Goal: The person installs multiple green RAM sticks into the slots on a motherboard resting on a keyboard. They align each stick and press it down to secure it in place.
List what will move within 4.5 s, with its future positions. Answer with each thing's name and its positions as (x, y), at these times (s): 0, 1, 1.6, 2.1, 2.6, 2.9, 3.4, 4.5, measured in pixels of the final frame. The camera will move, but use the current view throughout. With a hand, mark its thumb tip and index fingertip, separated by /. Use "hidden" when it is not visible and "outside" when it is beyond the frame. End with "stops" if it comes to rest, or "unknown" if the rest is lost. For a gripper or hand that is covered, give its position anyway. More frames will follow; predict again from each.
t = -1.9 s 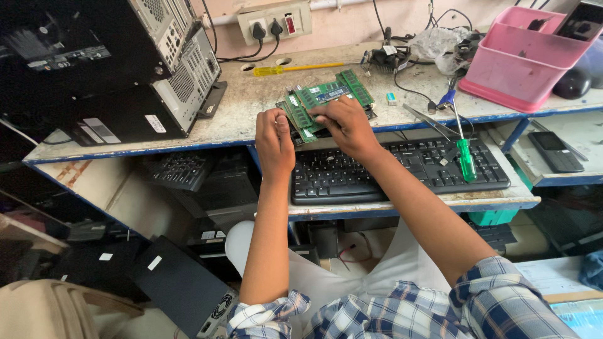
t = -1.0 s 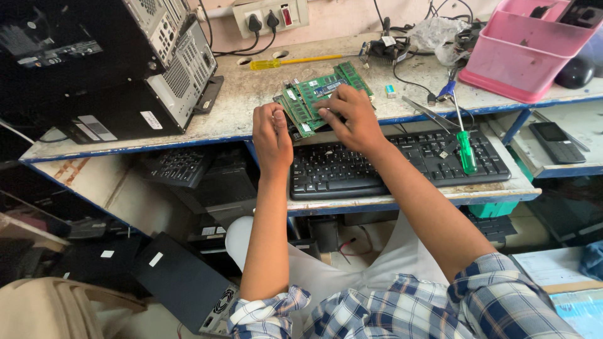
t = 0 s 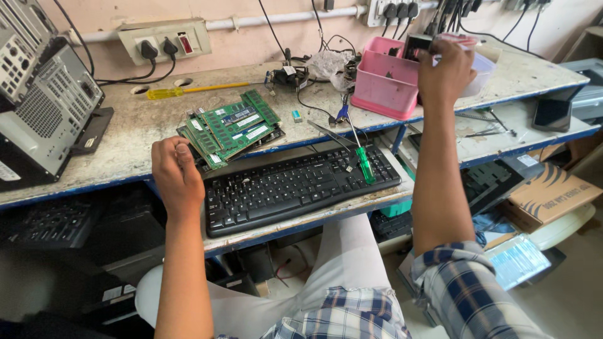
plain blue RAM stick: hidden hidden hidden hidden (412, 45) (350, 44) (234, 160) (176, 145)
green RAM stick with black chips: hidden hidden hidden hidden hidden hidden (214, 147) (221, 135)
small black box: (418, 47) (406, 15) (386, 50) stops
left hand: (183, 143)/(186, 145) (183, 142)/(187, 146) (183, 144)/(189, 147) (180, 145)/(187, 148) (179, 145)/(185, 147) (184, 147)/(179, 140) (212, 169)/(193, 142) (189, 153)/(193, 157)
right hand: (422, 56)/(432, 51) outside (416, 67)/(419, 51) (397, 55)/(390, 41) (411, 40)/(401, 35) (380, 37)/(371, 27) (227, 130)/(218, 123) (262, 113)/(260, 107)

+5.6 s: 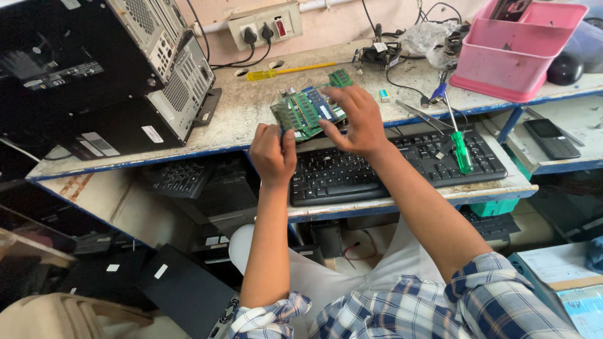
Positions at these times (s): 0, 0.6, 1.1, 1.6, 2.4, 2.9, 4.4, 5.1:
plain blue RAM stick: (281, 122) (313, 127) (282, 113) (278, 114) (279, 112) (306, 121) (337, 92) (338, 93)
left hand: (291, 127)/(286, 134) (317, 135)/(307, 133) (286, 125)/(282, 133) (282, 124)/(281, 133) (283, 124)/(280, 134) (298, 127)/(292, 118) (282, 123)/(278, 122) (274, 122)/(275, 118)
right hand: (322, 122)/(327, 93) (318, 129)/(329, 101) (365, 74)/(372, 69) (344, 93)/(342, 85) (356, 100)/(336, 85) (321, 117)/(339, 85) (345, 109)/(345, 99) (365, 86)/(361, 80)

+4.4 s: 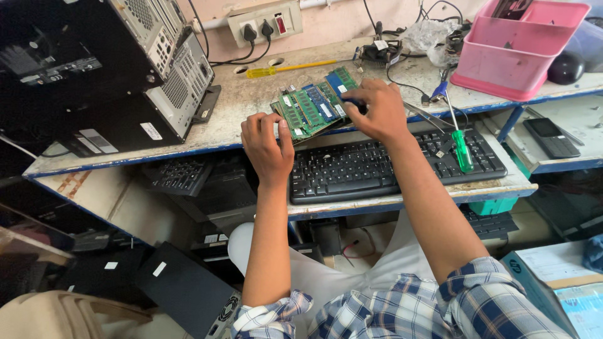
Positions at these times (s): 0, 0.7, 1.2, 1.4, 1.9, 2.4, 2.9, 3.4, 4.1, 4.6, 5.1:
green RAM stick with white label: (292, 115) (292, 115) (292, 115) (292, 115) (292, 115) (291, 115) (292, 114) (293, 111) (278, 98) (312, 111) (314, 109)
green RAM stick: (347, 81) (347, 81) (347, 81) (347, 81) (347, 81) (337, 80) (329, 90) stops
left hand: (284, 122)/(280, 120) (275, 120)/(276, 117) (278, 121)/(279, 117) (275, 125)/(278, 116) (280, 129)/(279, 115) (286, 131)/(286, 111) (296, 130)/(282, 100) (306, 128)/(288, 104) (290, 122)/(284, 108) (314, 129)/(302, 107) (321, 131)/(308, 120)
right hand: (347, 107)/(347, 98) (367, 85)/(363, 79) (366, 85)/(361, 80) (366, 85)/(361, 80) (363, 88)/(359, 83) (349, 95)/(347, 83) (340, 104)/(336, 84) (338, 107)/(334, 91) (338, 107)/(336, 93) (337, 108)/(335, 94) (344, 101)/(341, 95)

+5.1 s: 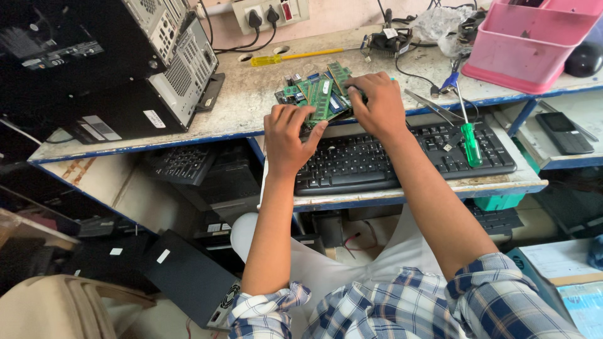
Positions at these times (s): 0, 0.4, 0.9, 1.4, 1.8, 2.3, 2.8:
green RAM stick: (340, 79) (336, 83) (335, 92) (333, 91) (332, 92) (330, 92) (322, 87)
left hand: (327, 122)/(313, 111) (330, 119)/(313, 110) (320, 116)/(290, 91) (315, 117)/(287, 92) (319, 119)/(300, 108) (317, 121)/(301, 104) (322, 125)/(302, 97)
right hand: (352, 92)/(348, 86) (342, 101)/(343, 92) (348, 96)/(348, 88) (345, 99)/(347, 92) (344, 103)/(346, 93) (338, 111)/(338, 99) (333, 118)/(330, 89)

